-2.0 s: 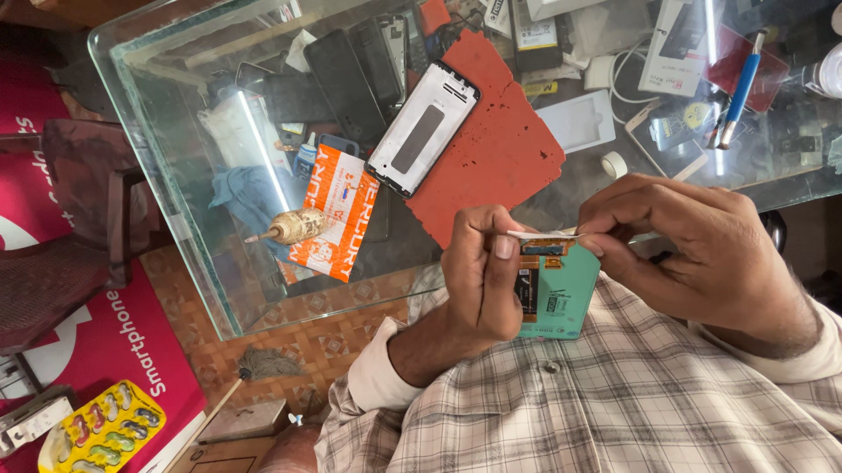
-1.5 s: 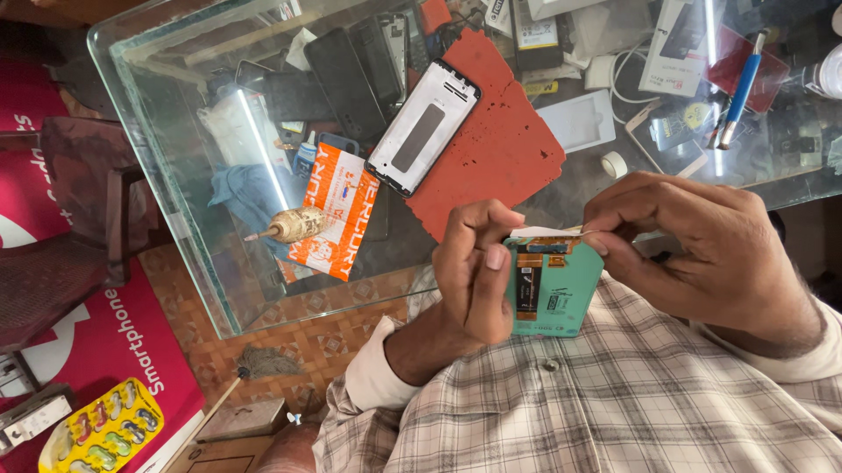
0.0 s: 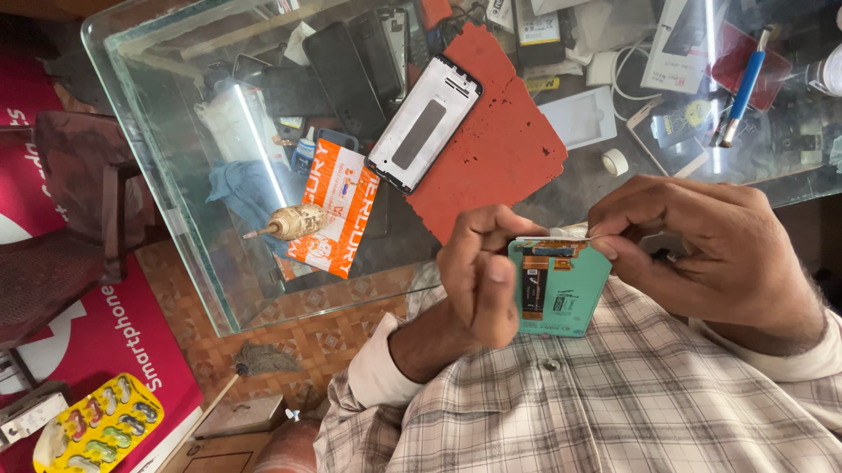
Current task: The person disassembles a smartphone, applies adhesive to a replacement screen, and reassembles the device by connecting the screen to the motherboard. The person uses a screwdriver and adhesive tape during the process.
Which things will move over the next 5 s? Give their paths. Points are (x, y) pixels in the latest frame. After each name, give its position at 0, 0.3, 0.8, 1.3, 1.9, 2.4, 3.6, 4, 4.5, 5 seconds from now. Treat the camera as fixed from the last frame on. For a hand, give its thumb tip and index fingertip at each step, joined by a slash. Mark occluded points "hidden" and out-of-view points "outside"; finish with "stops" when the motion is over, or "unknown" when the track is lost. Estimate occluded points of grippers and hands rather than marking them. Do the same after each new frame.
white adhesive tape strip: (558, 234) (557, 239) (562, 237) (554, 236) (553, 239) (552, 237) (553, 239) (563, 236) (574, 233) (564, 185)
left hand: (504, 250)/(513, 223) (535, 246)/(530, 234) (533, 253)/(525, 230) (515, 244)/(513, 231) (516, 246)/(514, 232) (519, 242)/(519, 230) (520, 238)/(519, 232) (536, 240)/(528, 227) (535, 235)/(536, 217) (530, 205)/(533, 183)
right hand: (596, 247)/(613, 230) (604, 246)/(612, 231) (607, 247)/(607, 230) (600, 240)/(605, 224) (600, 248)/(611, 227) (593, 252)/(591, 220) (591, 240)/(598, 224) (596, 244)/(609, 224) (607, 244)/(619, 227) (600, 203)/(607, 187)

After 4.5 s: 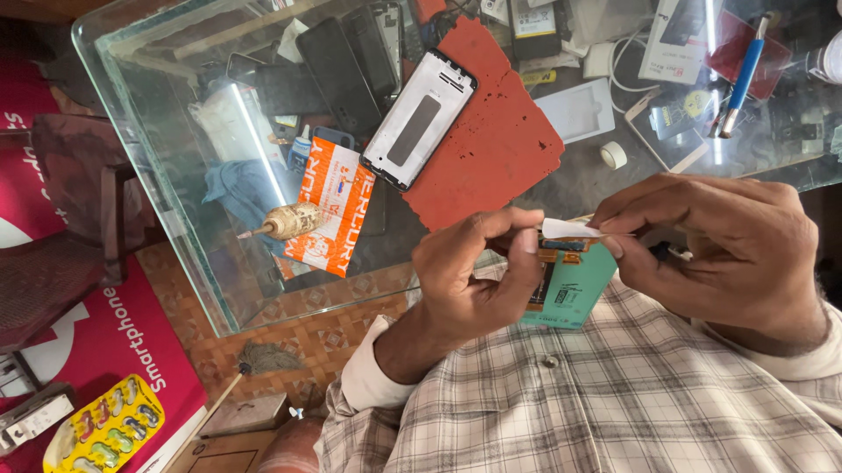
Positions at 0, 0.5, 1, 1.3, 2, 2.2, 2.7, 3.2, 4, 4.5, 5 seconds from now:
green-backed replacement phone screen: (562, 281) (554, 268) (550, 281) (549, 281) (528, 227) (528, 223) stops
white adhesive tape strip: (570, 229) (559, 179) (554, 212) (553, 216) (523, 151) (517, 145) (515, 148) (521, 149) (523, 151) stops
left hand: (530, 231)/(531, 212) (525, 200)/(528, 177) (522, 224)/(531, 201) (522, 223)/(532, 204) (499, 168)/(501, 155) (495, 170)/(498, 153) (497, 157)/(499, 154) (498, 155)/(503, 151) (497, 157)/(503, 150) (493, 160)/(503, 153) (497, 165)/(504, 156)
right hand: (603, 239)/(616, 221) (597, 198)/(603, 181) (585, 215)/(600, 199) (593, 214)/(607, 204) (547, 143)/(547, 138) (547, 142)/(546, 135) (545, 148)/(545, 142) (550, 150)/(549, 145) (553, 155)/(552, 146) stops

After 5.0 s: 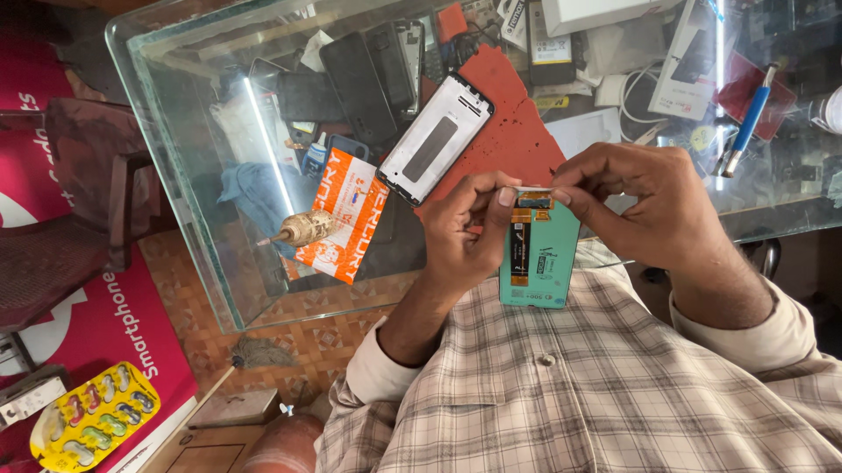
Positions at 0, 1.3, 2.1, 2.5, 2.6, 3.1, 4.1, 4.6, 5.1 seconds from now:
left hand: (509, 193)/(515, 185) (510, 200)/(514, 192) (512, 198)/(513, 193) (497, 197)/(509, 189) (491, 197)/(508, 186) (505, 201)/(506, 195) (511, 199)/(512, 190) stops
right hand: (562, 192)/(560, 185) (564, 204)/(562, 198) (580, 196)/(575, 184) (576, 199)/(575, 189) (576, 200)/(576, 190) (573, 201)/(575, 191) (578, 198)/(587, 188) stops

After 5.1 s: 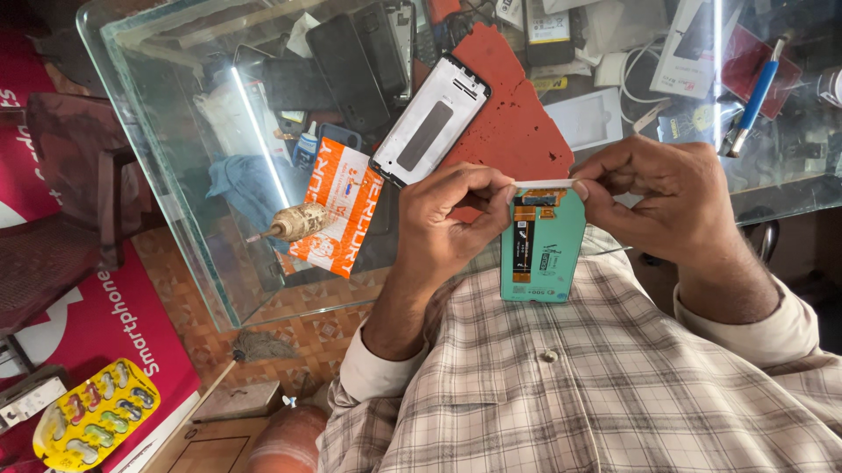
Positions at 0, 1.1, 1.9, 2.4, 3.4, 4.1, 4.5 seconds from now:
white adhesive tape strip: (543, 184) (534, 185) (533, 187) (531, 190) (520, 197) hidden hidden
left hand: (512, 191)/(508, 182) (503, 196)/(504, 175) (505, 199)/(501, 179) (503, 198)/(500, 185) (509, 202)/(511, 187) (524, 202)/(528, 194) (526, 200)/(529, 194)
right hand: (581, 185)/(585, 171) (574, 189)/(577, 172) (569, 190)/(574, 171) (569, 192)/(573, 176) (551, 207)/(545, 192) (552, 209)/(545, 200) (554, 209)/(546, 204)

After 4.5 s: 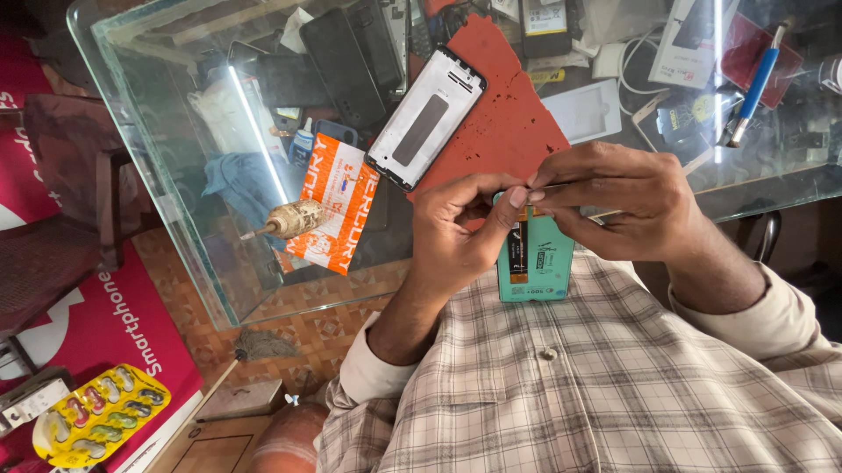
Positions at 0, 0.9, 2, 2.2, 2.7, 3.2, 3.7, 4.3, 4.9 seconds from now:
green-backed replacement phone screen: (535, 247) (550, 246) (557, 258) (561, 265) (584, 281) (549, 269) (552, 261) (540, 192) (641, 63)
left hand: (522, 194)/(525, 187) (531, 270)/(524, 244) (562, 277)/(561, 227) (561, 283)/(566, 227) (555, 305)/(585, 240) (533, 280)/(554, 227) (532, 271)/(553, 222) (491, 228)/(463, 164) (428, 172)/(377, 127)
right hand: (551, 203)/(542, 197) (549, 276)/(561, 230) (584, 259)/(583, 238) (581, 267)/(591, 243) (544, 296)/(600, 265) (565, 272)/(576, 274) (576, 253)/(581, 251) (603, 170)/(596, 154) (694, 101)/(609, 78)

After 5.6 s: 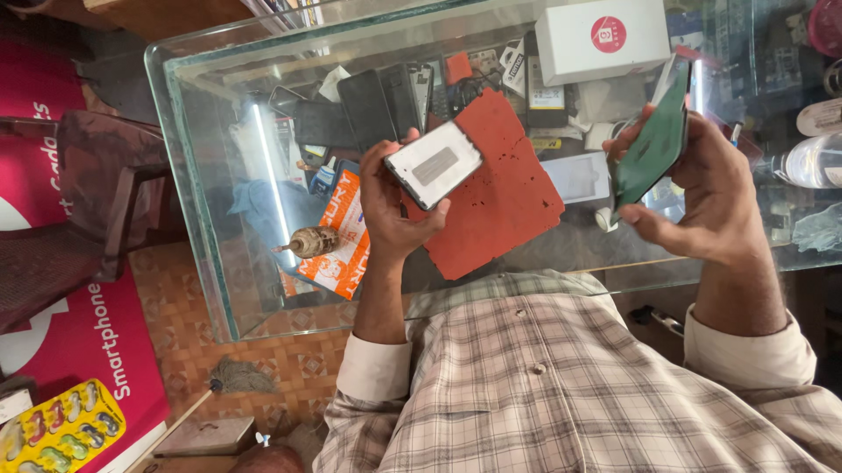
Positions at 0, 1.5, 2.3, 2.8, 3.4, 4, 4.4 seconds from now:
green-backed replacement phone screen: (650, 145) (568, 183) (555, 167) (563, 170) (622, 217) (608, 246) (597, 264)
white and black phone frame: (433, 164) (483, 216) (488, 201) (491, 206) (469, 229) stops
left hand: (446, 198)/(394, 143) (482, 236)/(442, 159) (495, 214)/(448, 143) (490, 228)/(448, 149) (447, 265)/(437, 160) (436, 276)/(433, 162) (442, 277)/(436, 163)
right hand: (622, 213)/(650, 112) (596, 222)/(575, 160) (573, 225)/(572, 176) (577, 238)/(581, 173) (614, 301)/(621, 174) (603, 318)/(625, 209) (608, 327)/(618, 218)

